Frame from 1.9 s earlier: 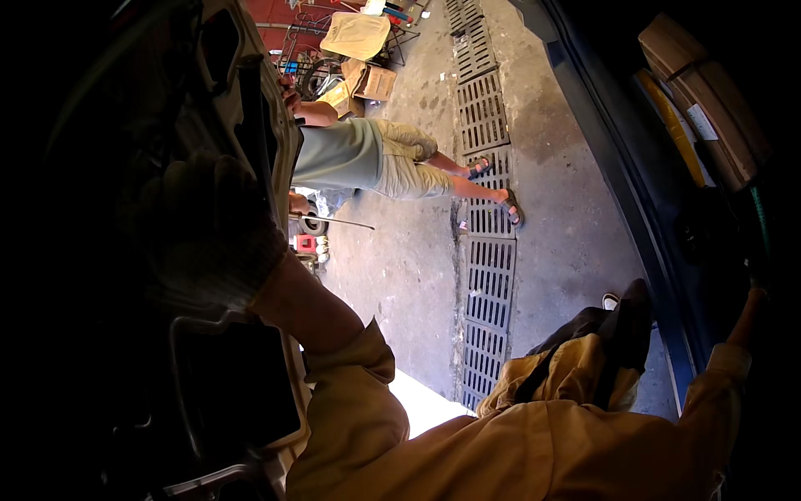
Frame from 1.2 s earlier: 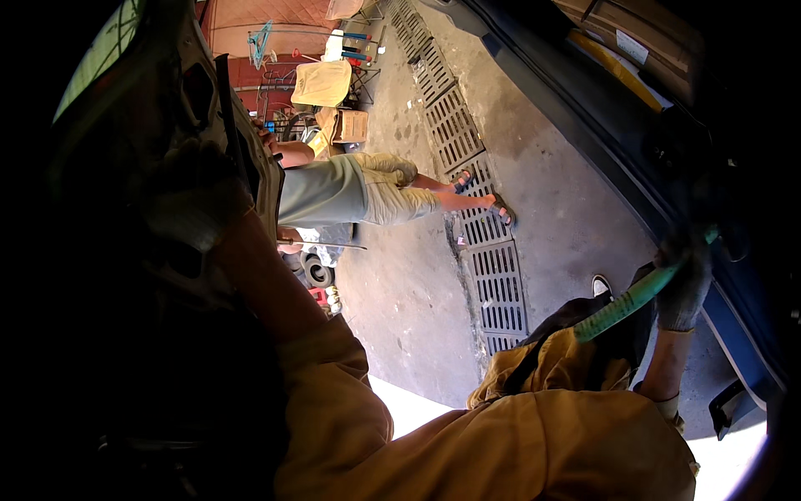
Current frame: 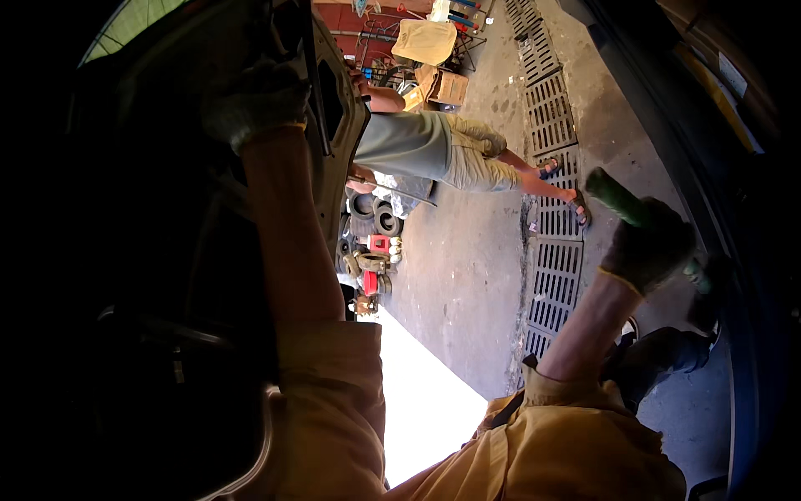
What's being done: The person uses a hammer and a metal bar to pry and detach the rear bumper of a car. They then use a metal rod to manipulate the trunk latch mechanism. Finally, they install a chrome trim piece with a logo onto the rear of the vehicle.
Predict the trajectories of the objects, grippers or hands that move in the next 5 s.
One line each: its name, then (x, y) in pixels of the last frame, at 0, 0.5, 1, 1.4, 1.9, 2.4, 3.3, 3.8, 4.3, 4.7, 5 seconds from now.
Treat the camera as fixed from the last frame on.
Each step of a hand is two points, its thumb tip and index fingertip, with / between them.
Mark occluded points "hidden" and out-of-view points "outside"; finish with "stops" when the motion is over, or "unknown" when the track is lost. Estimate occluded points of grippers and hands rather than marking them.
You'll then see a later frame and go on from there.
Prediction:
green-handled sledgehammer: (670, 244) (488, 139) (382, 78) (335, 77) (335, 69) (334, 75) (448, 213) (444, 222) (427, 218) (431, 202) (444, 204)
T-shaped metal bar: (310, 78) (307, 85) (317, 85) (295, 84) (300, 81) (294, 85) (267, 200) (308, 137) (317, 126) (315, 128) (315, 133)
left hand: (207, 92)/(219, 107) (213, 65)/(226, 76) (216, 93)/(233, 111) (207, 103)/(223, 123) (215, 97)/(228, 123) (243, 101)/(263, 108) (160, 182)/(174, 149) (197, 157)/(224, 139) (185, 168)/(213, 152) (182, 158)/(211, 145) (192, 151)/(223, 137)
right hand: (672, 195)/(659, 212) (442, 137)/(462, 164) (328, 82)/(330, 99) (290, 104)/(299, 107) (293, 101)/(303, 105) (286, 107)/(295, 114) (427, 241)/(428, 240) (420, 246)/(422, 250) (409, 240)/(408, 248) (410, 225)/(410, 232) (422, 229)/(423, 230)

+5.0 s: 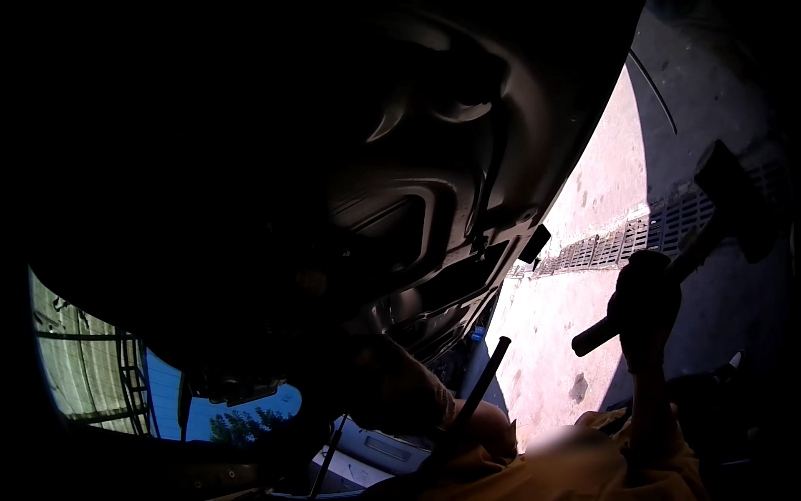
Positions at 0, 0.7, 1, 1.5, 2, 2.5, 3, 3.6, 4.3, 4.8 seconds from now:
green-handled sledgehammer: (686, 261) (710, 282) (648, 432) (444, 429) (586, 465) (525, 453) (546, 391) (556, 453) outside outside
T-shaped metal bar: (457, 426) (447, 366) (455, 358) (476, 332) (432, 458) (462, 408) (526, 317) (483, 420) (444, 368) (463, 344)
left hand: (315, 357)/(333, 350) (239, 354)/(244, 346) (267, 284)/(267, 292) (342, 210)/(358, 251) (264, 431)/(319, 388) (204, 353)/(269, 333) (182, 299)/(253, 297) (199, 319)/(257, 310) (184, 280)/(242, 318) (212, 272)/(276, 289)
right hand: (638, 264)/(639, 262) (633, 291)/(635, 285) (526, 386)/(552, 358) (417, 341)/(427, 338) (577, 445)/(576, 430) (516, 454)/(526, 432) (558, 414)/(557, 395) (539, 440)/(546, 422) outside outside

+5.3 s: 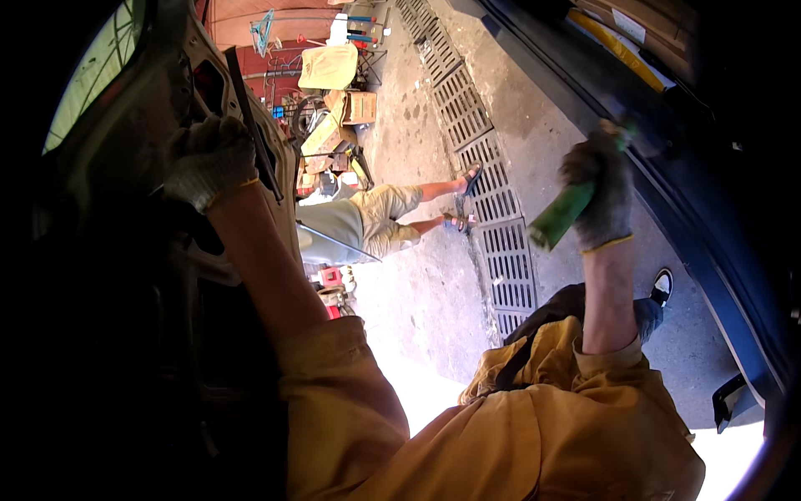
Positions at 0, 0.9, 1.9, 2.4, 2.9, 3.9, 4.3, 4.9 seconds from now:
green-handled sledgehammer: (603, 157) (470, 172) (382, 194) (368, 181) (354, 192) (616, 281) (733, 240) (743, 236)
T-shaped metal bar: (250, 129) (245, 104) (263, 107) (250, 110) (257, 95) (486, 180) (538, 329) (549, 365)
left hand: (177, 134)/(188, 145) (178, 120)/(187, 126) (184, 108)/(195, 123) (181, 116)/(190, 132) (194, 97)/(206, 101) (473, 138)/(491, 173) (546, 292)/(543, 307) (556, 374)/(551, 369)
right hand: (595, 131)/(604, 154) (436, 188)/(443, 198) (349, 232)/(357, 235) (346, 232)/(345, 232) (363, 226)/(373, 239) (588, 302)/(592, 303) (719, 219)/(716, 222) (564, 373)/(577, 369)

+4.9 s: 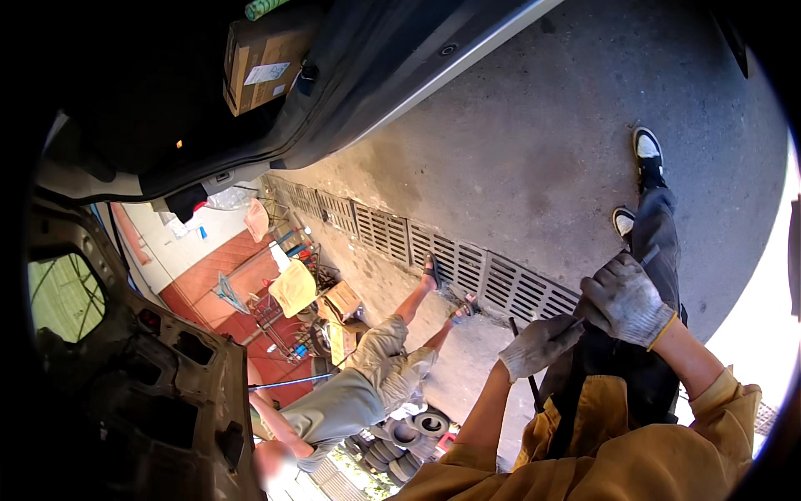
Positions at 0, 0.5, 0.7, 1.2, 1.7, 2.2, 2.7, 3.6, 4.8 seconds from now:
T-shaped metal bar: (557, 332) (636, 325) (710, 302) hidden hidden hidden hidden (153, 366) (128, 360)
silver-gold car tailgate: (131, 382) (131, 382) (131, 382) (62, 359) (110, 271) (113, 251) (124, 263) (122, 268) (122, 275)
left hand: (580, 331)/(576, 333) (600, 353)/(595, 335) (519, 480)/(498, 469) unknown
right hand: (587, 317)/(594, 293) (669, 337)/(680, 332) (721, 326)/(723, 327) unknown

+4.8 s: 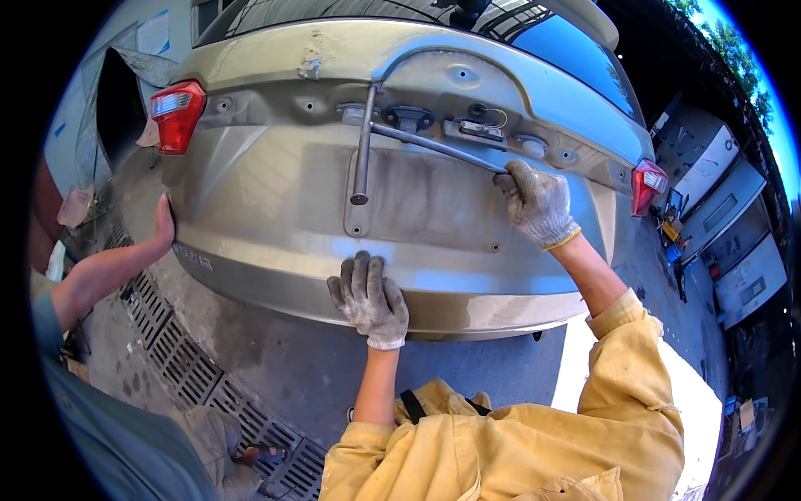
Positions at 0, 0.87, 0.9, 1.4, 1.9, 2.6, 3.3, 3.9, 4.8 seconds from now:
T-shaped metal bar: (419, 142) (480, 83) (488, 86) (444, 96) (543, 187) (497, 235) (466, 114) (425, 122) (457, 120)
left hand: (384, 277)/(379, 260) (387, 277)/(380, 259) (387, 277)/(380, 260) (386, 276)/(381, 258) (369, 117)/(352, 83) (383, 132)/(377, 106) (395, 134)/(381, 99) stops
right hand: (499, 184)/(506, 180) (519, 162)/(521, 161) (516, 163)/(519, 161) (512, 163)/(519, 164) (528, 265)/(508, 280) (507, 305)/(493, 311) (492, 219)/(491, 214) (473, 213)/(479, 203) (486, 221)/(491, 219)

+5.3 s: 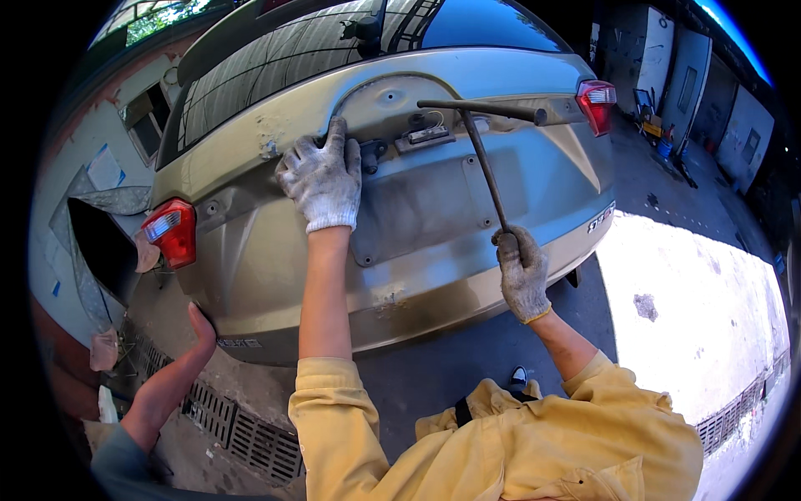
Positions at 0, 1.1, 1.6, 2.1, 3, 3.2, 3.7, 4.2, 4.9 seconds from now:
T-shaped metal bar: (481, 157) (490, 118) (379, 78) (499, 25) (531, 19) (525, 19) outside (406, 67) (365, 95)
left hand: (351, 144)/(339, 121) (431, 95)/(403, 66) (381, 134)/(349, 111) (403, 92)/(376, 59) (378, 93)/(352, 65) (435, 98)/(407, 59) (359, 124)/(325, 90) (336, 158)/(315, 129) (337, 160)/(314, 131)
right hand: (502, 237)/(499, 235) (520, 199)/(512, 201) (455, 131)/(457, 127) (527, 89)/(517, 106) (545, 58)/(534, 74) (542, 57)/(532, 75) (539, 58)/(528, 70) (482, 111)/(485, 117) (446, 142)/(448, 132)

